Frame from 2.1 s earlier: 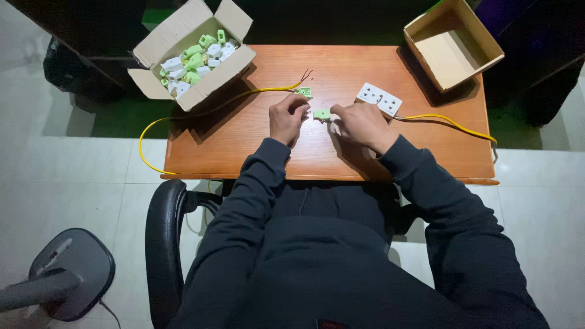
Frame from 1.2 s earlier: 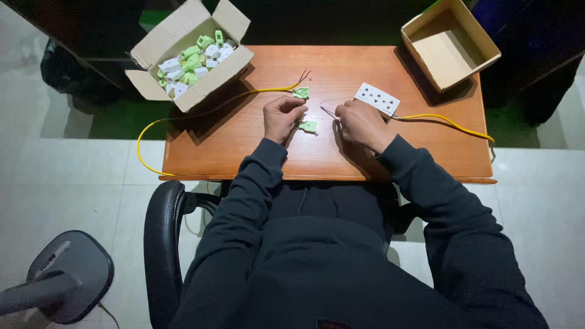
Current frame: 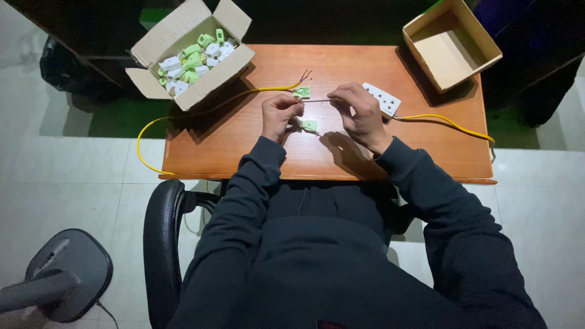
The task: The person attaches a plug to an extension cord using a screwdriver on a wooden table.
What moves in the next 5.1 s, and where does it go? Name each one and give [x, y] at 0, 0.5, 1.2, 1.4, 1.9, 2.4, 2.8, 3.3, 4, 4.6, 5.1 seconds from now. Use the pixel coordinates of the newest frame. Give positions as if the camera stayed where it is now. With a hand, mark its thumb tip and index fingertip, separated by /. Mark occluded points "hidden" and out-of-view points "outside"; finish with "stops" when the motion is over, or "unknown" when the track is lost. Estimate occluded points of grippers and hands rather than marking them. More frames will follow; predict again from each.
right hand: [331, 99]/[327, 97] [330, 100]/[327, 98] [334, 99]/[330, 98] [331, 101]/[326, 102] [332, 101]/[339, 95] [332, 100]/[344, 94] [329, 101]/[339, 93] [329, 100]/[342, 103] stops

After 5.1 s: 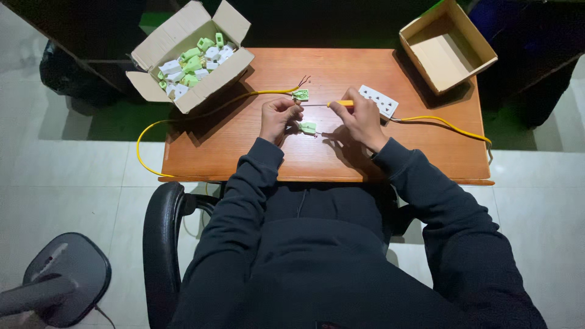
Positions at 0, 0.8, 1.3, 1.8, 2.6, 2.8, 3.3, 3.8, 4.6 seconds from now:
yellow and red screwdriver: [331, 104] [328, 119] [328, 118] [319, 111] [322, 114] [323, 115] [324, 116] [340, 111] [337, 109]
small metal plug prong: [300, 105] hidden hidden hidden hidden hidden [315, 99] [313, 94] [313, 94]
left hand: [303, 104]/[298, 102] [298, 98]/[301, 91] [302, 93]/[304, 89] [306, 105]/[309, 98] [306, 108]/[306, 99] [307, 108]/[306, 100] [311, 110]/[308, 100] [322, 135]/[320, 132] [307, 104]/[308, 100]
right hand: [330, 103]/[344, 106] [334, 123]/[339, 120] [333, 128]/[339, 122] [321, 104]/[318, 99] [315, 98]/[317, 99] [314, 98]/[315, 97] [331, 120]/[334, 114] [343, 115]/[349, 116] [337, 110]/[337, 106]

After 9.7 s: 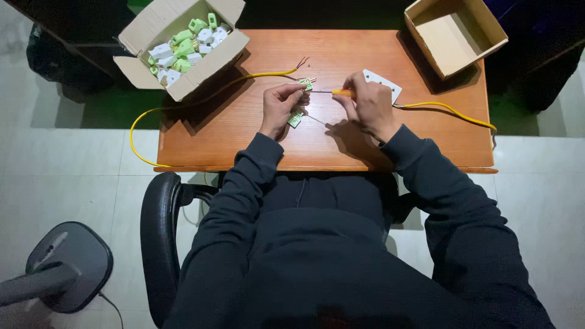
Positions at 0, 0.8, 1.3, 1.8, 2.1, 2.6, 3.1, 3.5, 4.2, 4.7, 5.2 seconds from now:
yellow and red screwdriver: [336, 91] [336, 95] [335, 98] [336, 106] [321, 97] hidden hidden hidden hidden hidden hidden
green plug cover half: [295, 119] [295, 119] [295, 119] [295, 119] [295, 119] [295, 119] [295, 119] [295, 119] [297, 107] [302, 99] [303, 87]
left hand: [304, 92]/[306, 85] [302, 91]/[305, 84] [300, 89]/[303, 84] [299, 85]/[298, 80] [308, 95]/[305, 86] [302, 93]/[300, 84] [299, 93]/[300, 84] [298, 100]/[300, 91] [300, 111]/[300, 103] [306, 104]/[304, 93] [309, 96]/[302, 82]
right hand: [333, 95]/[347, 86] [332, 99]/[346, 93] [329, 98]/[346, 105] [338, 109]/[346, 108] [320, 102]/[321, 95] [319, 80]/[319, 86] [316, 84]/[319, 86] [313, 92]/[330, 93] [319, 107]/[319, 102] [311, 94]/[303, 91] [324, 90]/[318, 83]

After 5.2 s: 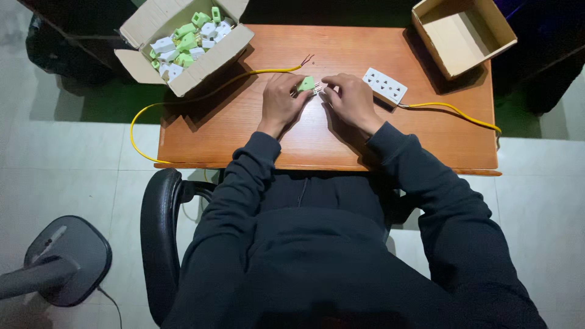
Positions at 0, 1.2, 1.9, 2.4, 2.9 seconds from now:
green plug cover half: [306, 84] [309, 95] stops
left hand: [311, 93]/[305, 78] [310, 104]/[308, 88] stops
right hand: [327, 87]/[322, 80] [315, 101]/[314, 91] [314, 101]/[313, 91] stops

